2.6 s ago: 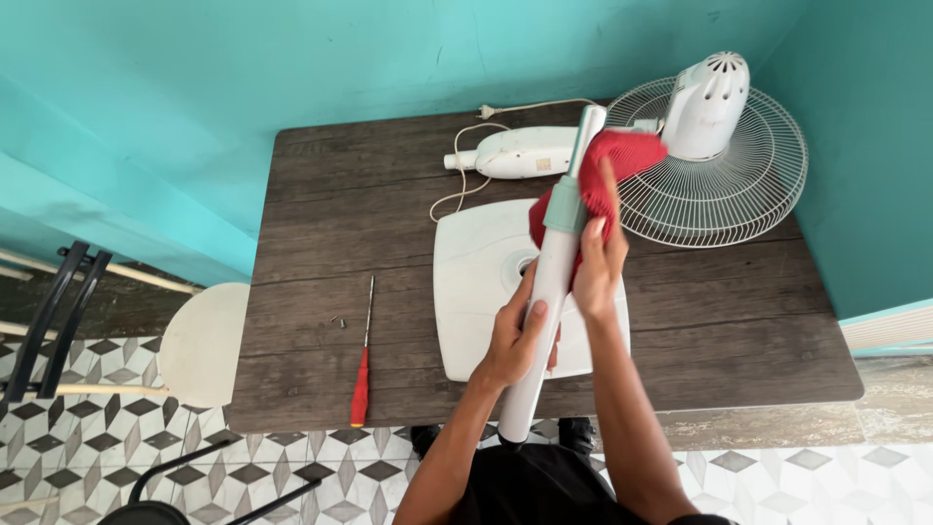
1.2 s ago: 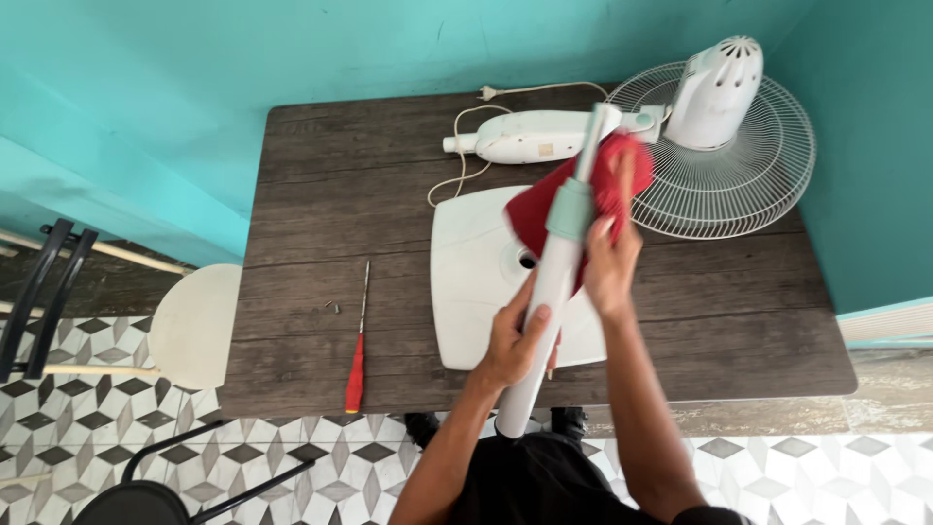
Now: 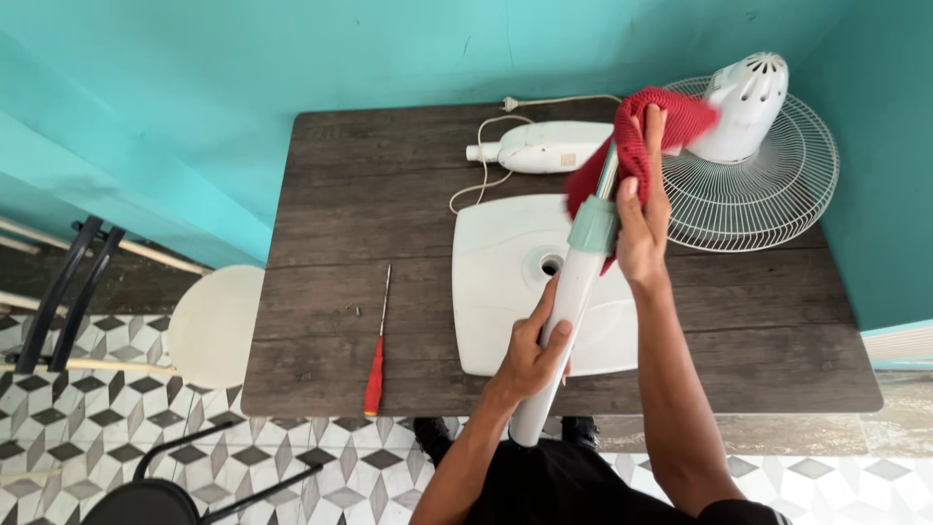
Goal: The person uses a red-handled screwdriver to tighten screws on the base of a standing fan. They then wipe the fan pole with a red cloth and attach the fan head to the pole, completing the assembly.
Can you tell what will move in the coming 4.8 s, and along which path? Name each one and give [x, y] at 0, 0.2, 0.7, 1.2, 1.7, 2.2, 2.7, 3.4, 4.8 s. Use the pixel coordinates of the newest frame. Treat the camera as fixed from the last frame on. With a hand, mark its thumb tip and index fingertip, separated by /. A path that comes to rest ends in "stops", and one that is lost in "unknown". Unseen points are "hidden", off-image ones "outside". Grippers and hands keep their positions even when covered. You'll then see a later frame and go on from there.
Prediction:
white fan pole with mint collar: [577, 277] [556, 272] [551, 274] [558, 281] [577, 274] [567, 269] [575, 262] [570, 252] [558, 289]
red cloth: [636, 143] [622, 169] [608, 161] [619, 171] [626, 162] [627, 145] [636, 159] [617, 187] [600, 200]
left hand: [568, 321]/[557, 270] [552, 307]/[539, 260] [544, 313]/[535, 263] [551, 313]/[544, 264] [566, 320]/[556, 270] [558, 313]/[545, 263] [557, 307]/[551, 260] [553, 287]/[553, 245] [549, 312]/[544, 271]
right hand: [629, 179]/[646, 122] [592, 218]/[601, 164] [582, 210]/[597, 153] [592, 220]/[611, 166] [618, 216]/[632, 160] [613, 210]/[630, 158] [631, 215]/[638, 162] [615, 236]/[629, 185] [585, 249]/[595, 201]

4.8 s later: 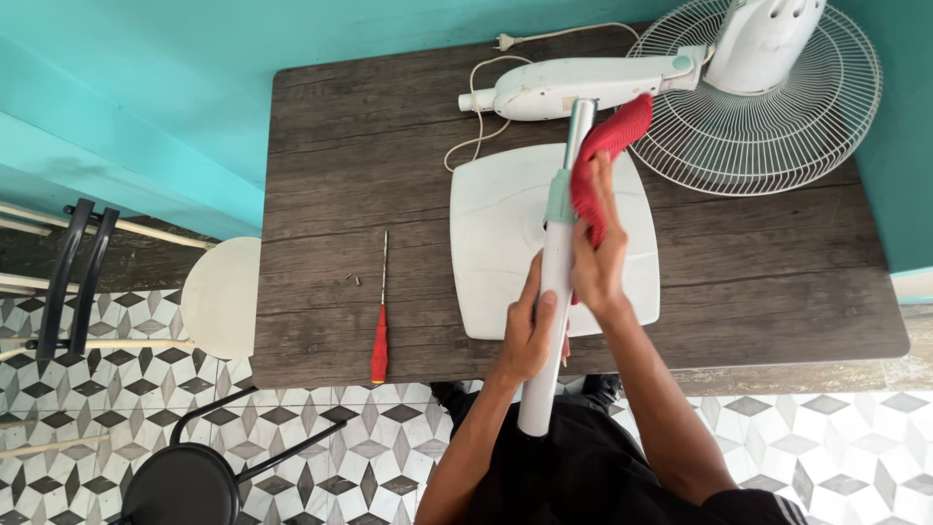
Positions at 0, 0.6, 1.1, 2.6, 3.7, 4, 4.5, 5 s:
white fan pole with mint collar: [557, 265] [553, 267] [540, 251] [516, 180] [541, 181] [567, 187] [517, 198] [472, 188]
red cloth: [598, 163] [587, 201] [565, 219] [541, 236] [564, 215] [602, 196] [545, 254] [516, 258]
left hand: [548, 291]/[542, 246] [542, 287]/[537, 243] [531, 284]/[536, 253] [508, 227]/[513, 192] [529, 236]/[514, 189] [558, 250]/[544, 203] [513, 251]/[498, 208] [469, 220]/[448, 180]
right hand: [585, 220]/[592, 165] [570, 270]/[557, 221] [550, 293]/[546, 245] [537, 288]/[550, 225] [549, 286]/[557, 223] [598, 247]/[606, 190] [537, 295]/[549, 231] [515, 326]/[521, 268]

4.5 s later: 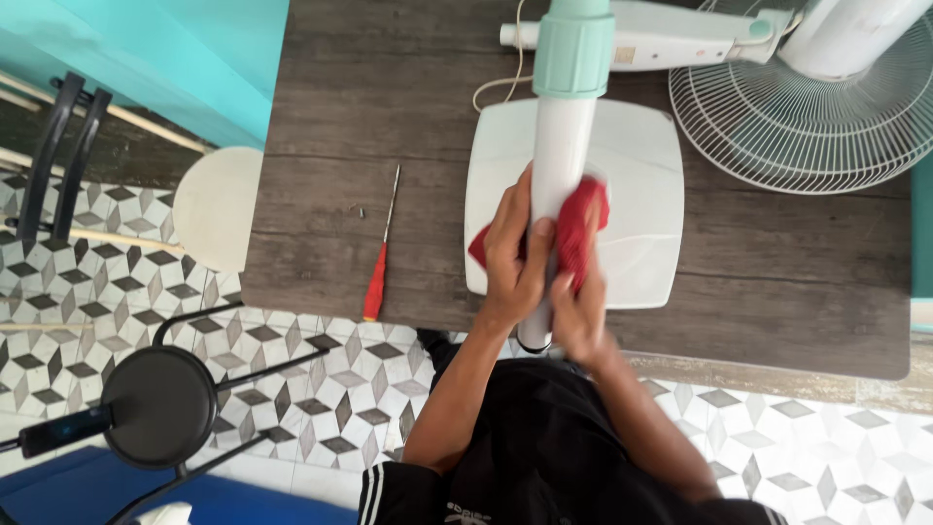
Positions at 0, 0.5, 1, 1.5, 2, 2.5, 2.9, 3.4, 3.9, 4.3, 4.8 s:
white fan pole with mint collar: [561, 157] [512, 136] [538, 134] [550, 138] [573, 157] [509, 153] [528, 168] [502, 177] [495, 163] [575, 194] [603, 195]
red cloth: [577, 226] [543, 224] [577, 258] [599, 245] [598, 291] [547, 330] [565, 289] [556, 307] [544, 320] [589, 296] [611, 265]
left hand: [544, 216]/[536, 164] [502, 173]/[487, 122] [529, 174]/[510, 118] [550, 203]/[526, 143] [591, 223]/[557, 158] [531, 211]/[500, 154] [548, 243]/[523, 180] [524, 253]/[495, 182] [512, 238]/[502, 170] [578, 269]/[562, 197] [596, 260]/[580, 194]
right hand: [560, 270]/[587, 201] [527, 297]/[547, 236] [558, 292]/[582, 235] [590, 284]/[604, 230] [619, 266]/[599, 220] [560, 300]/[558, 250] [576, 282]/[568, 230] [574, 269]/[565, 222] [569, 284]/[546, 249] [610, 270]/[573, 239] [609, 262]/[633, 243]

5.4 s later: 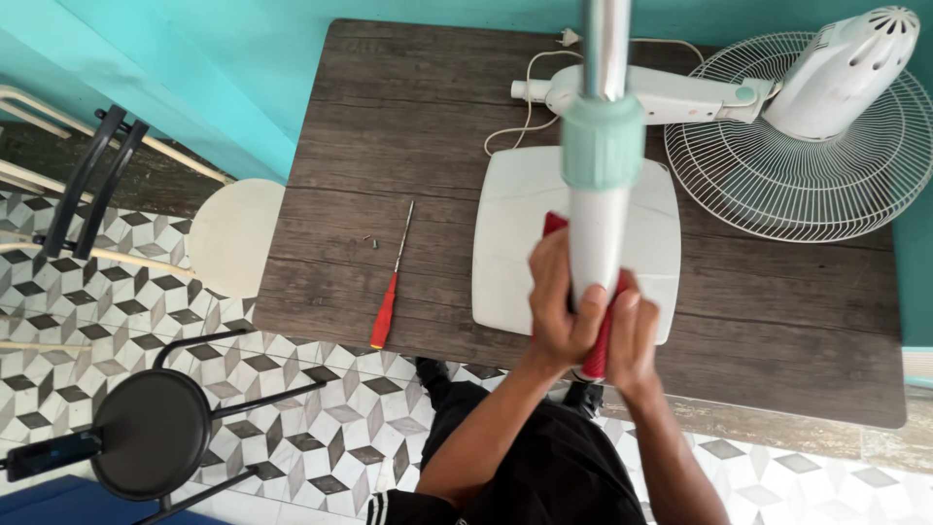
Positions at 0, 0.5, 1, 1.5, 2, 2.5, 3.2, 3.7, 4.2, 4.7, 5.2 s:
white fan pole with mint collar: [598, 226] [573, 200] [620, 247] [639, 224] [585, 218] [619, 245] [653, 278] [645, 258] [645, 259] [668, 271] [660, 267]
red cloth: [604, 324] [579, 324] [627, 282] [617, 232] [602, 261] [636, 238] [704, 221] [640, 208] [658, 194] [724, 188] [696, 199]
left hand: [601, 285]/[599, 232] [579, 262]/[556, 212] [609, 282]/[601, 223] [612, 281]/[604, 226] [568, 266]/[562, 224] [590, 302]/[579, 253] [595, 330]/[592, 278] [602, 318]/[593, 266] [599, 330]/[589, 278] [613, 343]/[602, 287] [618, 335]/[609, 284]
right hand: [616, 316]/[622, 287] [589, 325]/[586, 286] [644, 279]/[651, 235] [655, 260]/[652, 220] [643, 233]/[621, 207] [719, 217]/[657, 184] [858, 211]/[777, 220] [723, 225]/[687, 221] [748, 193]/[719, 181] [829, 175]/[776, 178] [770, 181]/[732, 198]

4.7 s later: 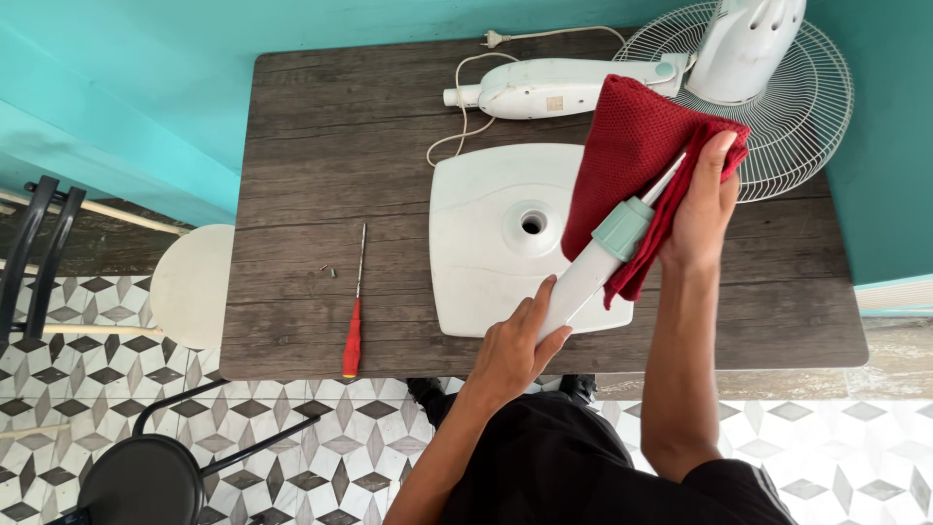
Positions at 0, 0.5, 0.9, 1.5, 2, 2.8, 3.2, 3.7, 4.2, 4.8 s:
white fan pole with mint collar: [606, 251] [598, 248] [589, 257] [581, 256] [565, 272] [472, 210] [458, 234] [452, 248] [434, 239] [448, 229]
red cloth: [641, 163] [620, 178] [593, 168] [582, 160] [527, 205] [425, 173] [371, 168] [400, 171] [352, 137] [383, 119]
left hand: [567, 329]/[549, 276] [570, 320]/[555, 272] [572, 322]/[568, 280] [553, 309]/[573, 289] [482, 198]/[490, 178] [402, 167]/[415, 148] [321, 163]/[367, 145] [364, 173]/[385, 167] [283, 100]/[319, 109] [352, 81]/[367, 97]
right hand: [729, 137]/[686, 147] [681, 151]/[653, 172] [678, 155]/[655, 140] [658, 137]/[641, 117] [611, 160]/[591, 119] [507, 286]/[517, 241] [489, 306]/[498, 269] [478, 316]/[485, 290] [479, 321]/[484, 297] [485, 306]/[487, 297]

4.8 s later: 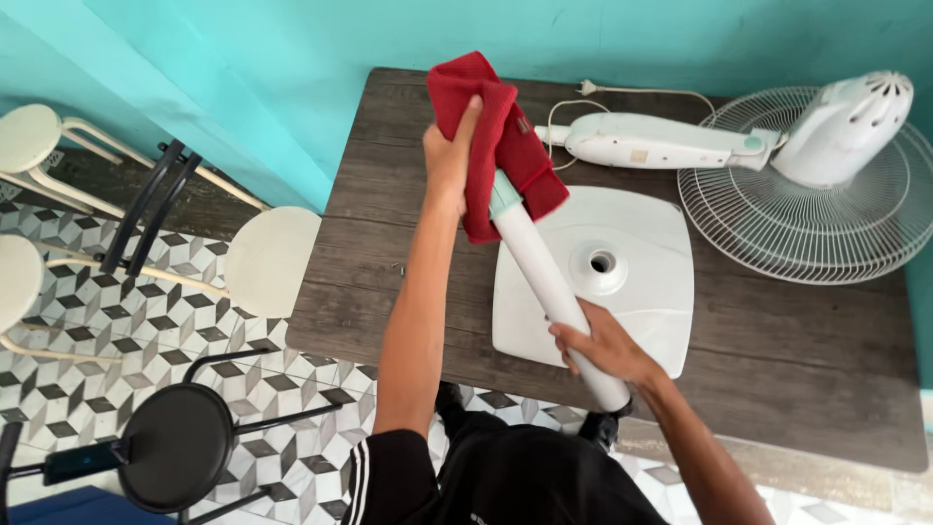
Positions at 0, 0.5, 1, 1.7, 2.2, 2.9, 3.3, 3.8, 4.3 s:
white fan pole with mint collar: [528, 248] [552, 258] [585, 258] [586, 264] [604, 261] [559, 230] [574, 245] [579, 245] [567, 238]
red cloth: [493, 139] [504, 153] [556, 141] [557, 130] [582, 126] [527, 95] [553, 134] [570, 178] [576, 185]
left hand: [475, 101]/[482, 117] [480, 105]/[484, 110] [543, 93]/[552, 104] [544, 83]/[560, 88] [583, 98]/[591, 99] [522, 33]/[516, 45] [547, 105]/[545, 101] [557, 144]/[559, 143] [529, 154]/[549, 134]
right hand: [551, 327]/[550, 319] [582, 343]/[597, 318] [603, 336]/[596, 334] [605, 351]/[605, 334] [632, 345]/[601, 340] [590, 348]/[601, 282] [590, 334]/[606, 278] [588, 321]/[586, 276] [591, 320]/[569, 292]

